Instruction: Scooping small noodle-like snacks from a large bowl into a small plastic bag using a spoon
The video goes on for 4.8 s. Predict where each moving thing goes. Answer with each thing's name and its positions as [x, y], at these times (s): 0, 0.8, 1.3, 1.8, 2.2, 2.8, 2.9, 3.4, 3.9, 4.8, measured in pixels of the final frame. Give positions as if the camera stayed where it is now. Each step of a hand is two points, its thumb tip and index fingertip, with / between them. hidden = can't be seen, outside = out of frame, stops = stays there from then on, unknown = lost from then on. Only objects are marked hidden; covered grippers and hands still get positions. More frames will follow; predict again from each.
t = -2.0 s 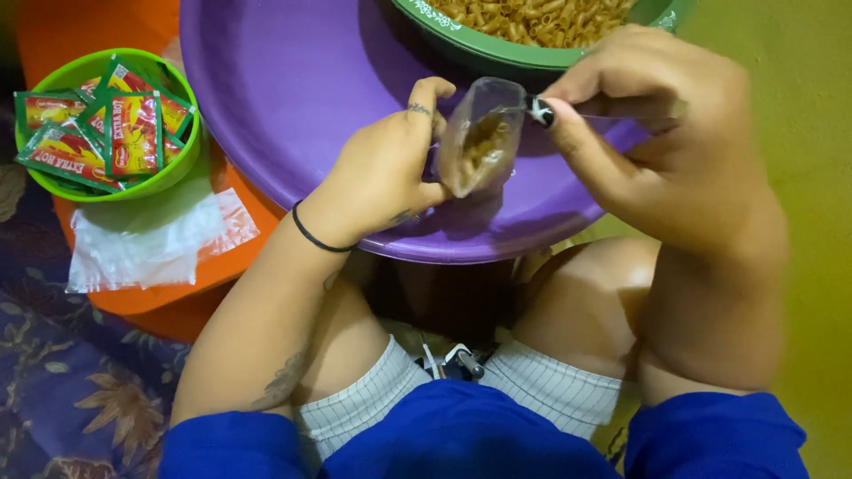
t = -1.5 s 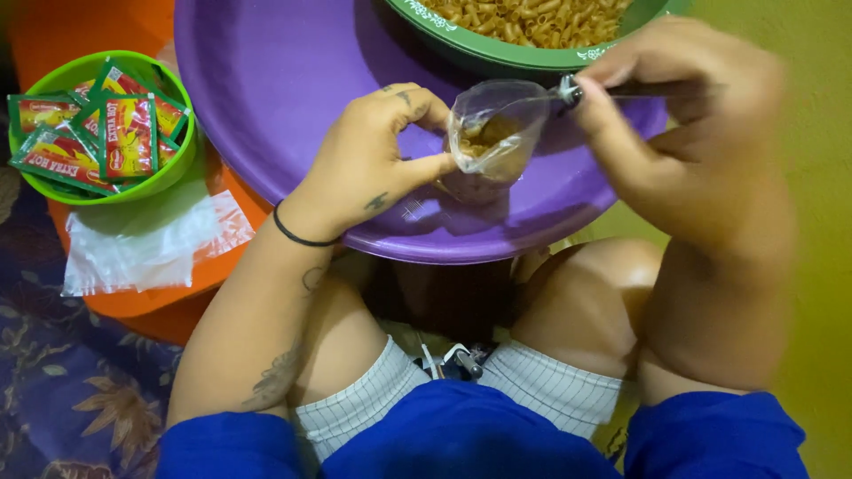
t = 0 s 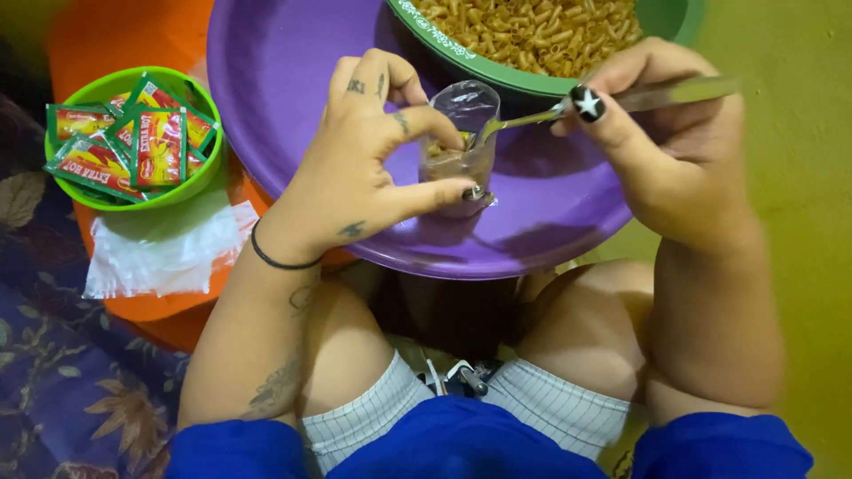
small clear plastic bag of snacks: [461, 146] [472, 154] [473, 158] [474, 154] [472, 152] [476, 156] [477, 159] [476, 165] [465, 164] [479, 154]
metal spoon: [592, 109] [587, 101] [589, 105] [592, 102] [606, 100] [568, 115] [602, 109] [556, 134] [566, 128] [597, 113]
left hand: [473, 188]/[462, 146] [472, 192]/[421, 92] [485, 228]/[451, 97] [490, 217]/[450, 98] [486, 213]/[454, 94] [472, 220]/[461, 96] [471, 223]/[463, 97] [488, 226]/[483, 112] [497, 217]/[480, 130] [475, 210]/[454, 96]
right hand: [580, 98]/[592, 100] [577, 91]/[590, 93] [580, 94]/[593, 96] [585, 88]/[599, 91] [595, 83]/[613, 90] [561, 106]/[575, 102] [595, 94]/[613, 96] [541, 125]/[551, 134] [554, 119]/[560, 120] [582, 101]/[600, 107]

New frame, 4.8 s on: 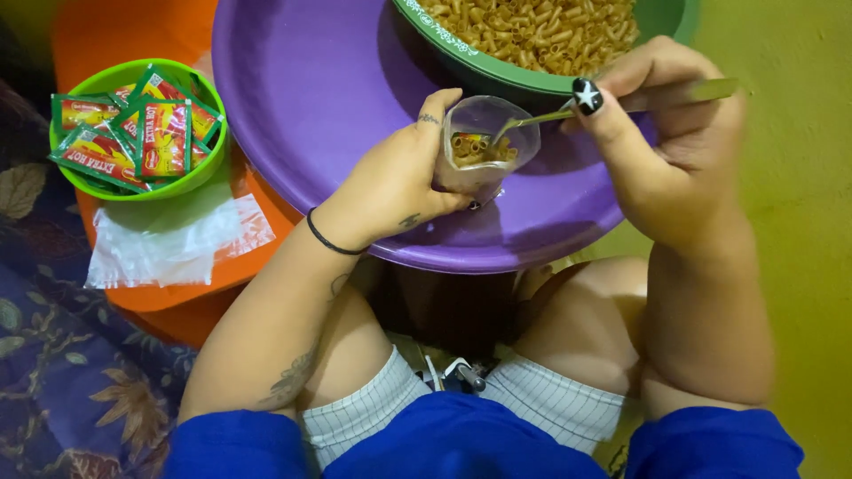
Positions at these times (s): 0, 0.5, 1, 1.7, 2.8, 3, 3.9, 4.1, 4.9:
metal spoon: [599, 106] [584, 107] [564, 111] [554, 118] [495, 148] [516, 119] [486, 179] [499, 133] [552, 107]
left hand: [477, 204]/[458, 92] [498, 195]/[469, 99] [472, 198]/[475, 92] [483, 193]/[460, 85] [483, 197]/[474, 98] [492, 197]/[473, 96] [487, 207]/[480, 100] [475, 204]/[479, 99] [487, 189]/[457, 90]
right hand: [585, 95]/[602, 100] [570, 101]/[591, 95] [546, 103]/[563, 108] [542, 108]/[555, 117] [487, 143]/[504, 150] [518, 107]/[523, 114] [487, 163]/[503, 186] [497, 123]/[512, 132] [557, 85]/[557, 110]

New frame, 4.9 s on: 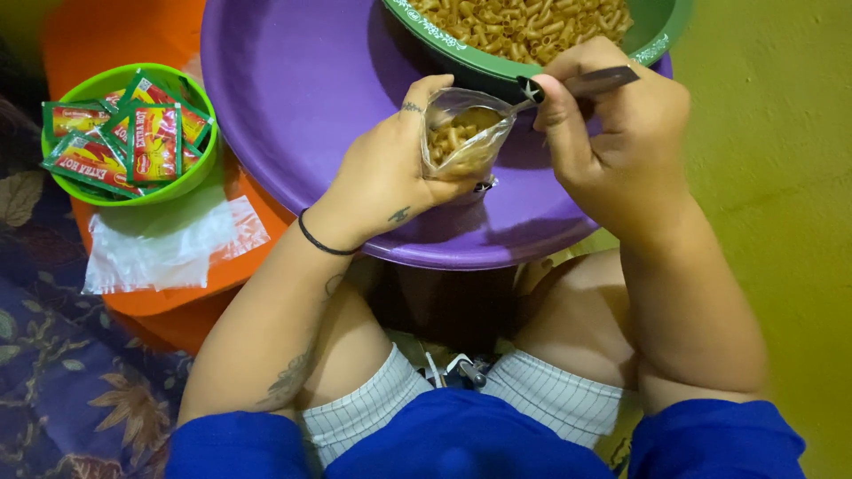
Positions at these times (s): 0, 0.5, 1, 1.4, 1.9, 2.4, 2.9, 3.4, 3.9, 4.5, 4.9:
metal spoon: [539, 98] [476, 164] [533, 95] [542, 105] [504, 152] [526, 143] [572, 111] [562, 5] [573, 41] [590, 26] [591, 36]
left hand: [480, 184]/[447, 84] [476, 190]/[458, 95] [479, 198]/[450, 89] [490, 179]/[465, 97] [481, 198]/[456, 90] [478, 200]/[464, 79] [445, 158]/[435, 154] [470, 204]/[431, 83] [473, 207]/[442, 72] [474, 175]/[467, 174] [481, 206]/[409, 52]
right hand: [544, 76]/[545, 101] [460, 153]/[493, 172] [538, 65]/[540, 92] [542, 97]/[544, 102] [490, 142]/[518, 150] [513, 147]/[516, 144] [577, 96]/[572, 103] outside [594, 1]/[575, 45] outside outside/[667, 18]

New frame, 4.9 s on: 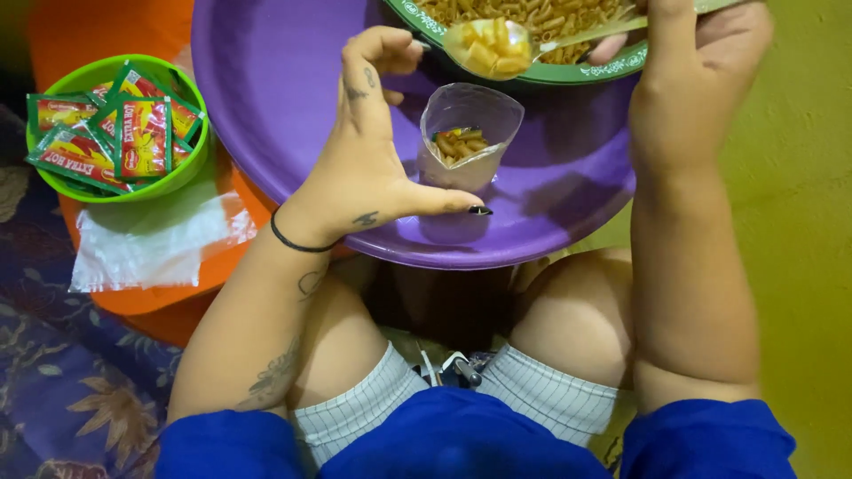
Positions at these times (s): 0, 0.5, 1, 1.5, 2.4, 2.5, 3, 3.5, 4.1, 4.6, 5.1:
metal spoon: [592, 32] [621, 86] [500, 155] [550, 99] [503, 127] [517, 110] [549, 105] [504, 177] [538, 105] [577, 99] [479, 163]
left hand: [479, 205]/[406, 46] [483, 195]/[400, 43] [467, 191]/[427, 67] [478, 181]/[424, 67] [471, 208]/[453, 81] [462, 204]/[442, 74] [482, 190]/[445, 71] [483, 213]/[448, 76] [464, 188]/[439, 76] [483, 182]/[451, 77] [463, 193]/[458, 84]
right hand: outside/[670, 14] [652, 82]/[633, 79] [485, 136]/[518, 157] [560, 68]/[565, 92] [505, 116]/[513, 126] [525, 96]/[533, 108] [552, 84]/[561, 96] [478, 170]/[505, 168] [547, 82]/[551, 102] [588, 76]/[590, 86] [471, 154]/[493, 166]

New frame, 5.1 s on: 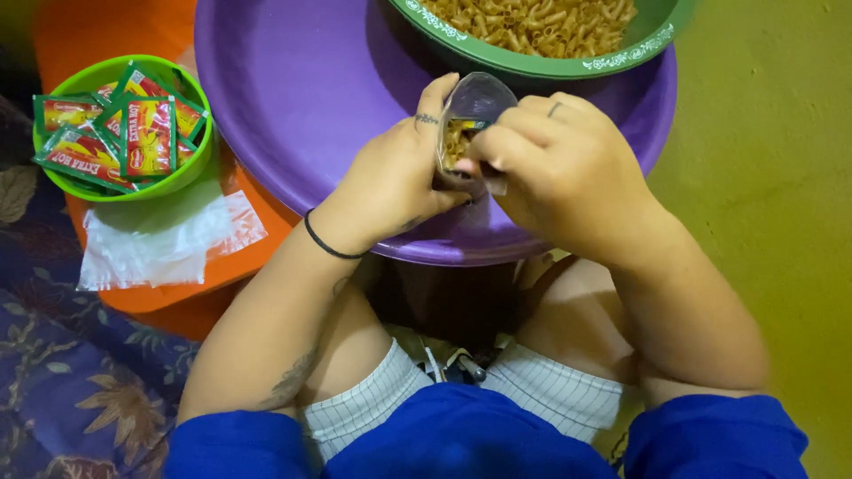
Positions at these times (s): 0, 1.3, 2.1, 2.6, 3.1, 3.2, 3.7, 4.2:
small clear plastic bag of snacks: [469, 130] [471, 134] [470, 142] [475, 147] [467, 147] [472, 145] [457, 128] [450, 127]
metal spoon: [481, 160] [573, 88] [505, 128] [579, 91] [519, 164] [498, 199] [528, 102] [560, 101]
left hand: [465, 190]/[458, 81] [490, 183]/[445, 68] [464, 202]/[468, 140] [489, 205]/[453, 83] [469, 230]/[469, 83] [464, 213]/[467, 85] [471, 175]/[435, 80] [451, 206]/[430, 53]
right hand: [472, 150]/[495, 162] [585, 54]/[587, 73] [506, 118]/[513, 132] [586, 53]/[585, 76] [503, 156]/[521, 155] [478, 195]/[512, 202] [532, 76]/[536, 99] [570, 110]/[558, 107]

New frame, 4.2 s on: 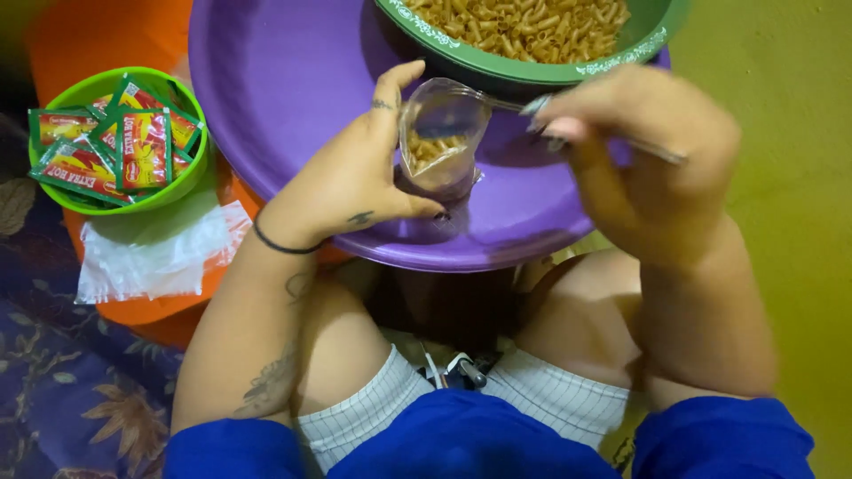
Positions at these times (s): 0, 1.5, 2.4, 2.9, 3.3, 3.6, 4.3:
metal spoon: [549, 116] [568, 14] [595, 30] [523, 125] [548, 103] [542, 100] [515, 136]
left hand: [444, 216]/[421, 66] [391, 107]/[383, 54] [409, 95]/[399, 61] [452, 191]/[441, 92] [453, 196]/[439, 76] [454, 181]/[438, 78] [457, 193]/[435, 68]
right hand: [558, 125]/[547, 121] outside outside/[629, 8] [505, 140]/[520, 126] [548, 98]/[554, 102] [542, 99]/[537, 101] [494, 136]/[511, 123]

